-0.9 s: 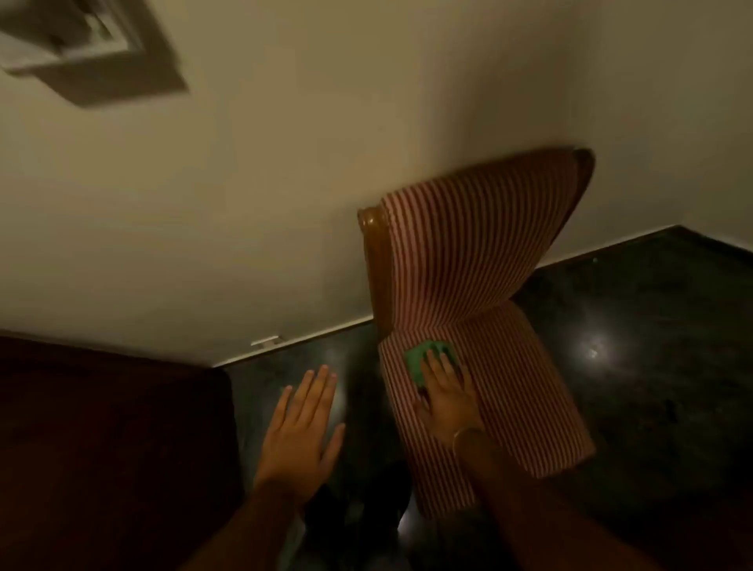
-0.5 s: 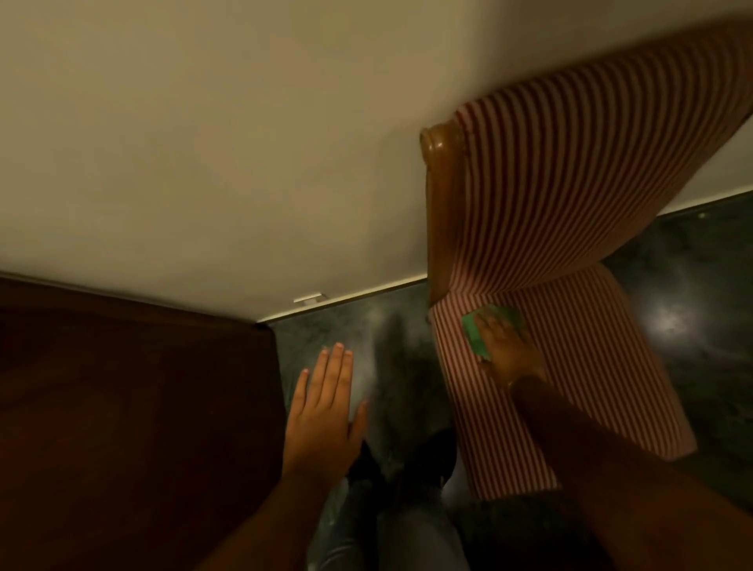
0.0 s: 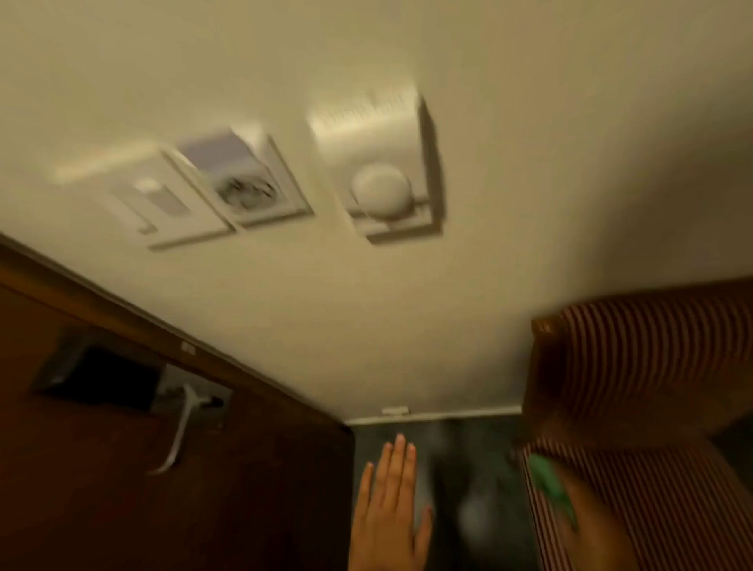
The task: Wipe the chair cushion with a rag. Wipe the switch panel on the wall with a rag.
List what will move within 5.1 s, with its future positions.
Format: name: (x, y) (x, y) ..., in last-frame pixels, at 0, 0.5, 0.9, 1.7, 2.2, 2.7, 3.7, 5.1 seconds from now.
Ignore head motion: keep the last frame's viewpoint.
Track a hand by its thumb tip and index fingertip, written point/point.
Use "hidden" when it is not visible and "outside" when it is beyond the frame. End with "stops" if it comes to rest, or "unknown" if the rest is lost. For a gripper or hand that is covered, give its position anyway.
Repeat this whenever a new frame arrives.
green rag: (553, 489) (353, 363) (276, 250) (303, 240) (295, 232) (288, 233) (286, 225) (216, 227)
left hand: (426, 509)/(404, 453) (89, 148)/outside outside outside outside outside outside outside
right hand: (530, 472)/(511, 429) (369, 394)/(355, 335) (276, 283)/(251, 229) (304, 262)/(289, 230) (300, 251)/(280, 219) (281, 250)/(278, 221) (278, 236)/(276, 216) (223, 264)/(178, 230)

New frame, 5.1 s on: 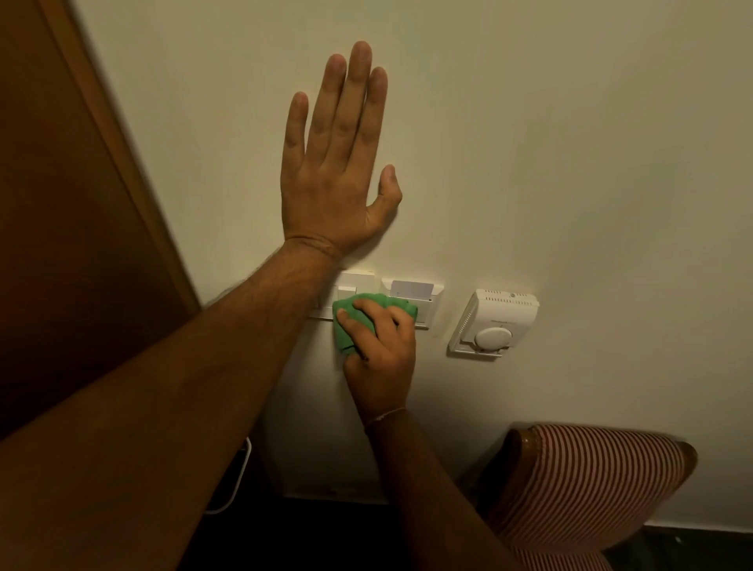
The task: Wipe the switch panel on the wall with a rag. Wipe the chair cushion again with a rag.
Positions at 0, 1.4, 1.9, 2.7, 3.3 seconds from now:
green rag: (372, 319) (419, 342) (451, 279) (595, 400) outside
left hand: (381, 160)/(353, 70) (384, 161)/(353, 71) (381, 166)/(359, 59) (513, 443)/(504, 384) outside/(482, 558)
right hand: (364, 345)/(346, 313) (408, 344)/(404, 338) (451, 316)/(446, 261) (607, 430)/(612, 381) outside/(522, 568)

